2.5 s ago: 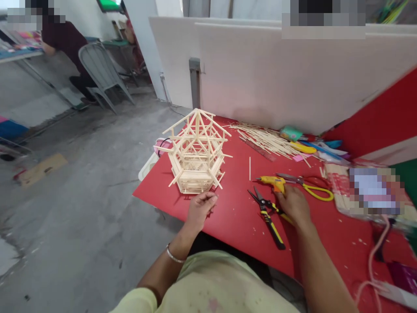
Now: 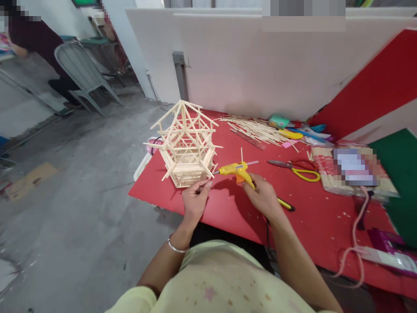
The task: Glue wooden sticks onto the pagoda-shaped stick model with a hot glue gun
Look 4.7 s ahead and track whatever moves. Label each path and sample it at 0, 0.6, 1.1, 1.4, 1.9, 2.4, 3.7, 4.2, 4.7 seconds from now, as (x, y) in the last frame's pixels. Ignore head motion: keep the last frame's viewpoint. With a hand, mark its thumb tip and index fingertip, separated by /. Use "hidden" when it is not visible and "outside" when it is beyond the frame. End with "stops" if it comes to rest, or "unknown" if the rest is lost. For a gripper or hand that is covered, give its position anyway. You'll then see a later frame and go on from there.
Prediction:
yellow hot glue gun: (237, 170) (243, 183) (292, 179) (249, 159) (239, 154) (239, 165) (249, 168) (292, 180) (271, 178)
left hand: (211, 182)/(210, 181) (212, 185)/(210, 188) (226, 196)/(219, 207) (221, 200)/(226, 198) (219, 198)/(211, 209) (220, 198)/(223, 200) (224, 203)/(219, 211) (223, 201)/(219, 208) (198, 183)/(199, 179)
right hand: (246, 183)/(243, 178) (253, 195)/(250, 188) (293, 188)/(293, 186) (253, 171)/(252, 167) (241, 166)/(240, 162) (243, 177)/(242, 169) (253, 180)/(252, 173) (295, 191)/(300, 187) (275, 191)/(278, 183)

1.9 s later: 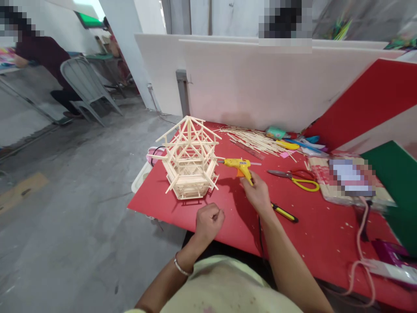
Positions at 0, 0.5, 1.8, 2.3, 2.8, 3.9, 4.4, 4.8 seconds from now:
yellow hot glue gun: (240, 165) (240, 177) (251, 179) (292, 190) (272, 189) (204, 210) stops
left hand: (222, 210)/(214, 223) (223, 210)/(226, 212) (227, 215)/(222, 224) (226, 213)/(222, 221) (201, 195)/(201, 191) (181, 212)/(186, 209) (185, 210)/(190, 206) (184, 211)/(190, 208)
right hand: (242, 177)/(241, 173) (245, 189)/(243, 180) (255, 192)/(253, 184) (296, 202)/(300, 198) (277, 203)/(279, 194) (224, 226)/(212, 213) (227, 229)/(215, 214) (223, 231)/(212, 216)

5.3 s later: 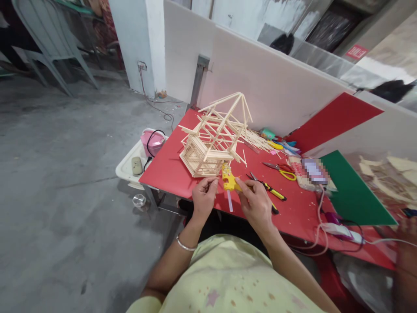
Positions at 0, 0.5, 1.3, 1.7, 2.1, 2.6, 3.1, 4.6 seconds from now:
yellow hot glue gun: (228, 178) (233, 183) (236, 180) (236, 180) (236, 182) (235, 181) (235, 183) (241, 184)
right hand: (242, 192)/(237, 179) (247, 196)/(241, 185) (251, 195)/(244, 184) (251, 193)/(245, 183) (251, 196)/(246, 187) (249, 195)/(244, 185) (249, 196)/(243, 186) (254, 198)/(251, 188)

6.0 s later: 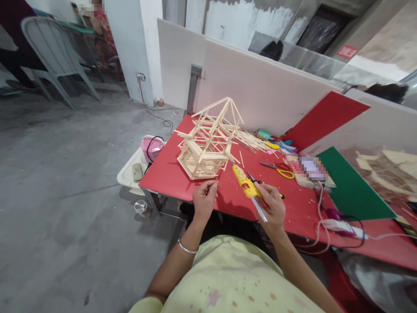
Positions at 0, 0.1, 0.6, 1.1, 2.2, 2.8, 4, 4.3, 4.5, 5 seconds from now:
yellow hot glue gun: (244, 182) (245, 182) (258, 175) (255, 160) (263, 143) (266, 138) (270, 142) (259, 149) (258, 156) (262, 163)
pagoda-shaped wooden stick model: (208, 143) (208, 143) (208, 143) (208, 143) (208, 143) (208, 143) (209, 145) (213, 147) (216, 149) (224, 148)
left hand: (216, 184)/(217, 183) (217, 184)/(218, 184) (216, 182)/(216, 182) (227, 185)/(224, 185) (235, 171)/(231, 172) (226, 174)/(222, 176) (201, 172)/(197, 170) unknown
right hand: (255, 197)/(256, 184) (255, 195)/(255, 183) (259, 185)/(259, 180) (261, 171)/(259, 162) (268, 155)/(266, 149) (267, 151)/(269, 145) (270, 157)/(270, 150) (263, 163)/(262, 158) (263, 168)/(263, 160) (272, 178)/(279, 164)

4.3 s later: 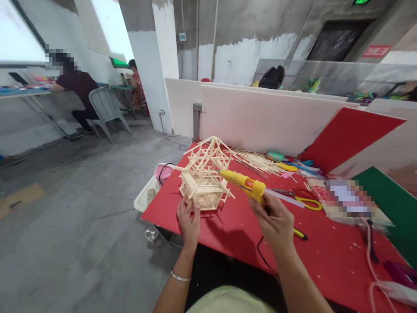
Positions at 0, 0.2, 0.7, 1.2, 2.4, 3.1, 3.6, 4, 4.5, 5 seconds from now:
yellow hot glue gun: (248, 185) (246, 194) (250, 203) (225, 202) (255, 202) (263, 177) (275, 189) (253, 202) (235, 208) (235, 215)
pagoda-shaped wooden stick model: (211, 178) (214, 179) (222, 179) (222, 179) (223, 180) (213, 178) (220, 173) (226, 176) stops
right hand: (252, 202)/(252, 196) (252, 208)/(251, 199) (266, 221)/(265, 207) (244, 216)/(238, 204) (266, 216)/(266, 202) (268, 190)/(271, 182) (279, 208)/(283, 198) (261, 217)/(263, 203) (248, 224)/(247, 210) (246, 231)/(245, 217)

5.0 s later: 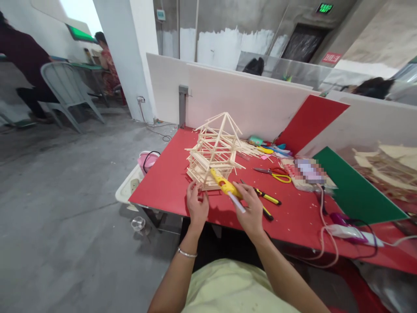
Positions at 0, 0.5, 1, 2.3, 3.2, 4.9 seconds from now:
yellow hot glue gun: (225, 183) (221, 188) (226, 186) (250, 184) (251, 180) (249, 179)
right hand: (234, 195)/(234, 183) (233, 199)/(232, 186) (237, 198)/(237, 185) (257, 198)/(262, 186) (257, 193)/(260, 183) (254, 193)/(256, 187)

